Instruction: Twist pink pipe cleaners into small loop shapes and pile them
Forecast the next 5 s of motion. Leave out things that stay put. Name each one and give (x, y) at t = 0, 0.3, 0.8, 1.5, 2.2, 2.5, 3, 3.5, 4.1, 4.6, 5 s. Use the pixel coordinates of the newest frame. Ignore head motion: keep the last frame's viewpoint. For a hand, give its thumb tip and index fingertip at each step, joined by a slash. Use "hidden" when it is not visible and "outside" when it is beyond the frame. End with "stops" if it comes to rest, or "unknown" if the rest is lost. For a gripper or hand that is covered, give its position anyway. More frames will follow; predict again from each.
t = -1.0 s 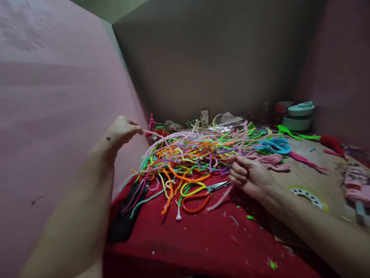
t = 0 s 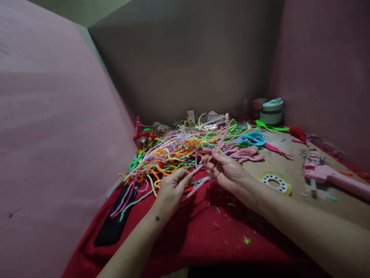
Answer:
bunch of pink pipe cleaners: (216, 156) (216, 158) (216, 162) (220, 168) (216, 164) (215, 165) (215, 164) (215, 164) (212, 166) (206, 168) (207, 165)
pink pipe cleaner: (199, 167) (208, 166) (206, 168) hidden hidden hidden hidden hidden hidden hidden hidden
pink pipe cleaner: hidden hidden hidden hidden hidden hidden hidden hidden (69, 128) (194, 159) (197, 175)
left hand: (192, 177)/(192, 185) (200, 185)/(196, 195) (187, 187)/(190, 193) (178, 182)/(177, 184) unknown
right hand: (210, 152)/(206, 151) (210, 154)/(206, 153) (211, 161)/(206, 159) (215, 161)/(210, 164) (211, 163)/(207, 168) (210, 163)/(206, 169) (210, 163)/(205, 169) (209, 163)/(205, 169) (207, 164)/(200, 168) (205, 160)/(197, 157) (206, 166)/(197, 156)

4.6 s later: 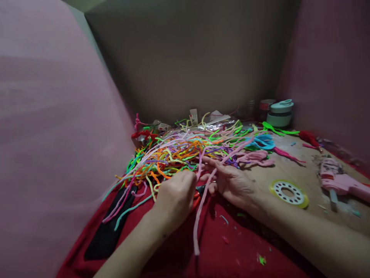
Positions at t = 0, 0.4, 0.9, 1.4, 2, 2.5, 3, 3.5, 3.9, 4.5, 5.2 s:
bunch of pink pipe cleaners: (214, 173) (215, 169) (214, 177) (219, 175) (220, 176) (217, 178) (219, 177) (219, 178) (220, 178) (223, 175) (221, 179)
pink pipe cleaner: (201, 162) (204, 180) hidden hidden hidden hidden hidden hidden hidden hidden hidden
pale lilac pipe cleaner strands: (165, 142) (165, 142) (165, 142) (165, 142) (165, 142) (165, 142) (165, 142) (165, 142) (165, 142) (180, 138) (170, 138)
tangled pile of multicolored pipe cleaners: (180, 153) (180, 153) (180, 153) (180, 153) (180, 153) (181, 149) (181, 152) (184, 151) (184, 151) (192, 149) (186, 153)
left hand: (191, 181)/(193, 185) (194, 191)/(196, 195) (176, 171)/(176, 173) (139, 146)/(137, 143) (191, 171)/(190, 176) (204, 156)/(203, 160) (199, 155)/(200, 150) (197, 164)/(200, 160) (196, 169)/(200, 162) (179, 136)/(177, 132) (174, 159)/(174, 165)
right hand: (213, 164)/(204, 161) (214, 170)/(204, 159) (213, 171)/(205, 169) (213, 170)/(207, 173) (215, 167)/(210, 174) (211, 169)/(206, 178) (212, 167)/(205, 177) (212, 169)/(205, 181) (212, 170)/(205, 181) (212, 168)/(204, 180) (211, 172)/(205, 183)

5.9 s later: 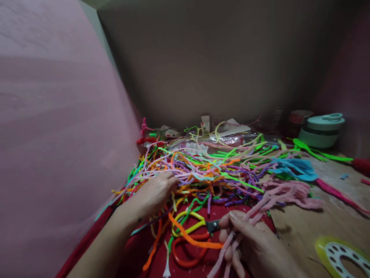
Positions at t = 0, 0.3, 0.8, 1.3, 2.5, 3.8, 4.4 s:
pale lilac pipe cleaner strands: (173, 164) (173, 164) (176, 167) (177, 168) (177, 161) (151, 134) (177, 151)
left hand: (177, 186)/(180, 191) (176, 182)/(179, 186) (167, 162)/(171, 163) (171, 164)/(172, 166) (183, 150)/(185, 148) (139, 151)/(144, 152) (163, 162)/(164, 161)

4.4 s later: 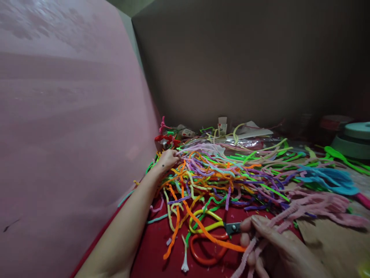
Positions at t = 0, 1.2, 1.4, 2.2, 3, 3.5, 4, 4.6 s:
bunch of pink pipe cleaners: (269, 229) (266, 233) (266, 233) (268, 234) (165, 163) (171, 165) (157, 169) (219, 179)
pink pipe cleaner: hidden hidden hidden hidden (150, 143) (138, 139) (122, 118) (168, 161)
tangled pile of multicolored pipe cleaners: (214, 174) (214, 174) (211, 175) (208, 173) (200, 175) (203, 171) (198, 175) (202, 182)
left hand: (180, 158)/(180, 158) (154, 155)/(155, 156) (150, 150)/(151, 151) (133, 137)/(136, 135) (144, 128)/(147, 129) (109, 98)/(110, 99) (66, 100)/(62, 101) (107, 153)/(107, 158)

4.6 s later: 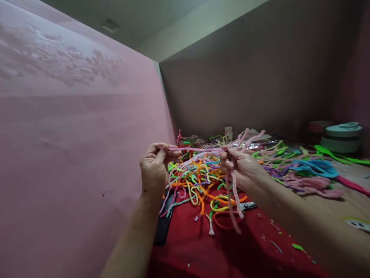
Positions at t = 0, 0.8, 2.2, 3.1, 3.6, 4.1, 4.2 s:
bunch of pink pipe cleaners: (231, 161) hidden (251, 186) (251, 191) (239, 177) (298, 171) (280, 180)
pink pipe cleaner: (199, 150) (221, 165) hidden hidden hidden hidden hidden
left hand: (167, 146)/(167, 148) (187, 167)/(184, 168) (222, 182)/(232, 172) (202, 160)/(202, 161) (224, 166)/(225, 168) (217, 168)/(218, 170) (220, 166)/(223, 162)

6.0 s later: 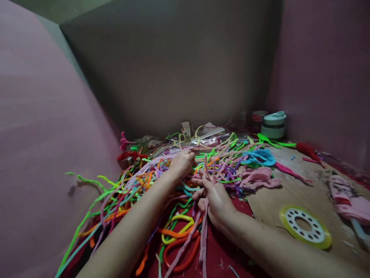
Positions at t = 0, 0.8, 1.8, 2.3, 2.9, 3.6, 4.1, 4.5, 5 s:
bunch of pink pipe cleaners: (207, 193) (208, 193) (208, 194) (208, 194) (208, 194) (208, 194) (208, 194) (203, 192) (191, 197)
left hand: (193, 160)/(194, 161) (202, 159)/(205, 159) (183, 197)/(180, 190) (176, 196)/(174, 199) (161, 187)/(163, 192) (167, 181)/(167, 185) (162, 182)/(164, 184) (168, 181)/(169, 183) (146, 167)/(148, 169)
right hand: (201, 176)/(197, 174) (200, 178)/(198, 176) (202, 178)/(198, 173) (200, 179)/(197, 174) (200, 180)/(198, 172) (200, 180)/(199, 171) (199, 181)/(198, 172) (192, 179)/(187, 172) (180, 184)/(178, 181)

